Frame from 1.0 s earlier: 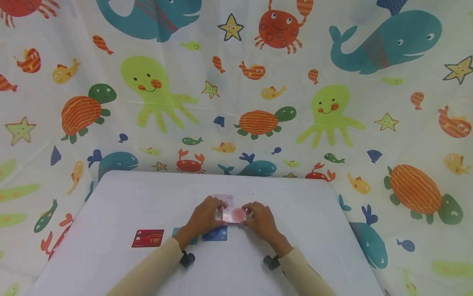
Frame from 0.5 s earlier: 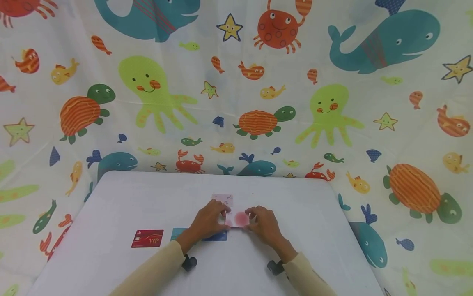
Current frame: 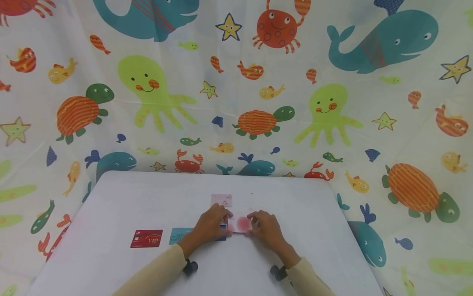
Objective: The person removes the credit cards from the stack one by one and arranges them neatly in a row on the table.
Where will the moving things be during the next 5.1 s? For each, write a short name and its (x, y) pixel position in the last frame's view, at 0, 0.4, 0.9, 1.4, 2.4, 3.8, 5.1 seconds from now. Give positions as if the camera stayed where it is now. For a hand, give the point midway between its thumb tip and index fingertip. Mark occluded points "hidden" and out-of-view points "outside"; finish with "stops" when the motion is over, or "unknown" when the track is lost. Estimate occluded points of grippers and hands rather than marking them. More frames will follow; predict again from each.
left hand: (229, 226) (231, 228) (230, 229) (230, 229) (220, 216) (210, 203) (210, 200)
right hand: (242, 225) (244, 227) (244, 227) (243, 228) (238, 214) (229, 202) (225, 199)

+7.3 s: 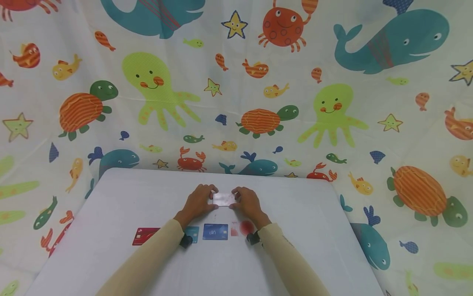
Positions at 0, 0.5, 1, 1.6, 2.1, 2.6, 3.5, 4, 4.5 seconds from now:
pale pink patterned card: (224, 199) (225, 199) (226, 199) (229, 200) (231, 200) (233, 201) (236, 202) (238, 202) (241, 204)
left hand: (214, 200) (215, 200) (216, 200) (218, 202) (220, 202) (223, 202) (227, 203) (229, 203) (231, 204)
right hand: (226, 199) (227, 199) (228, 200) (230, 202) (233, 202) (236, 202) (238, 203) (240, 204) (243, 205)

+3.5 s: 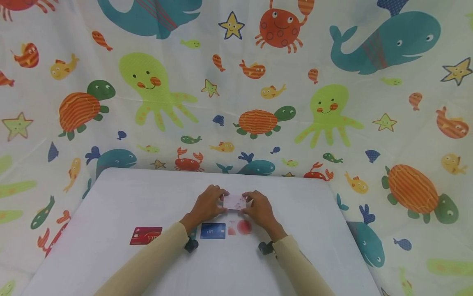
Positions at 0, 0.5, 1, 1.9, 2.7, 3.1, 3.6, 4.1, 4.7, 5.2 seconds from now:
pale pink patterned card: (234, 202) (236, 202) (239, 204) (243, 206) (247, 209) (250, 210) (251, 211) (254, 213) (257, 214) (260, 216)
left hand: (225, 203) (227, 204) (229, 205) (233, 207) (238, 209) (240, 210) (242, 212) (245, 213) (247, 214) (250, 216)
right hand: (236, 203) (238, 204) (241, 205) (245, 208) (250, 210) (253, 211) (255, 213) (257, 214) (260, 216) (263, 218)

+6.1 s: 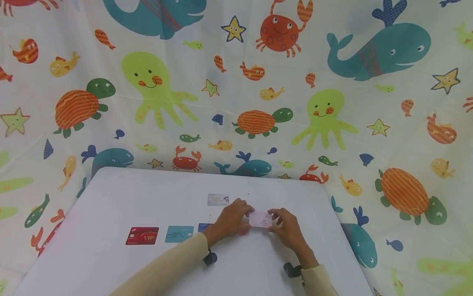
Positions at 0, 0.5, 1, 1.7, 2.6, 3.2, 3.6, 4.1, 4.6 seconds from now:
pale pink patterned card: (260, 220) (263, 221) (266, 222) (267, 224) (270, 227) (266, 225) (263, 220) (265, 222) (265, 234)
left hand: (250, 219) (250, 221) (252, 221) (253, 222) (256, 226) (253, 225) (250, 219) (252, 221) (251, 231)
right hand: (263, 220) (265, 222) (268, 224) (270, 225) (273, 228) (270, 228) (267, 223) (269, 224) (269, 235)

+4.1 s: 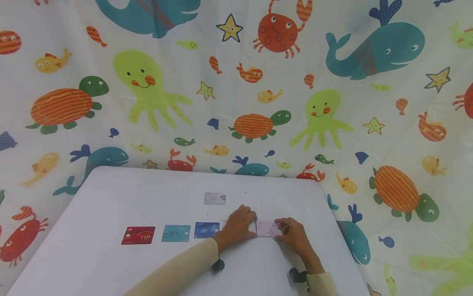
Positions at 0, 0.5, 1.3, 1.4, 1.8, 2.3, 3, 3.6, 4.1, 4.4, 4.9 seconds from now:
pale pink patterned card: (269, 229) (268, 244) (265, 245) (265, 245) (264, 245) (259, 241) (260, 235) stops
left hand: (254, 228) (254, 239) (251, 240) (251, 239) (250, 240) (244, 234) (234, 228) (227, 224) (221, 221) (219, 218) (214, 214)
right hand: (271, 230) (272, 241) (270, 241) (269, 241) (267, 242) (264, 238) (255, 230) (248, 226) (244, 223) (243, 222) (238, 219)

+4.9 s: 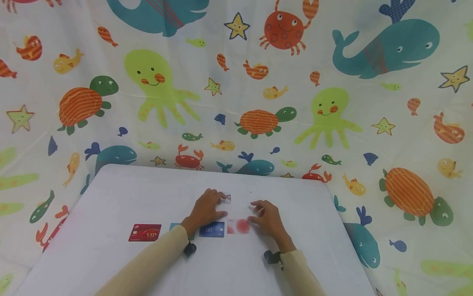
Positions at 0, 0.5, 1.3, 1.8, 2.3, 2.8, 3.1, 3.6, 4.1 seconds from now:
left hand: (223, 206) (219, 202) (214, 198) stops
right hand: (245, 211) (239, 208) (233, 202) (229, 201) (225, 199) stops

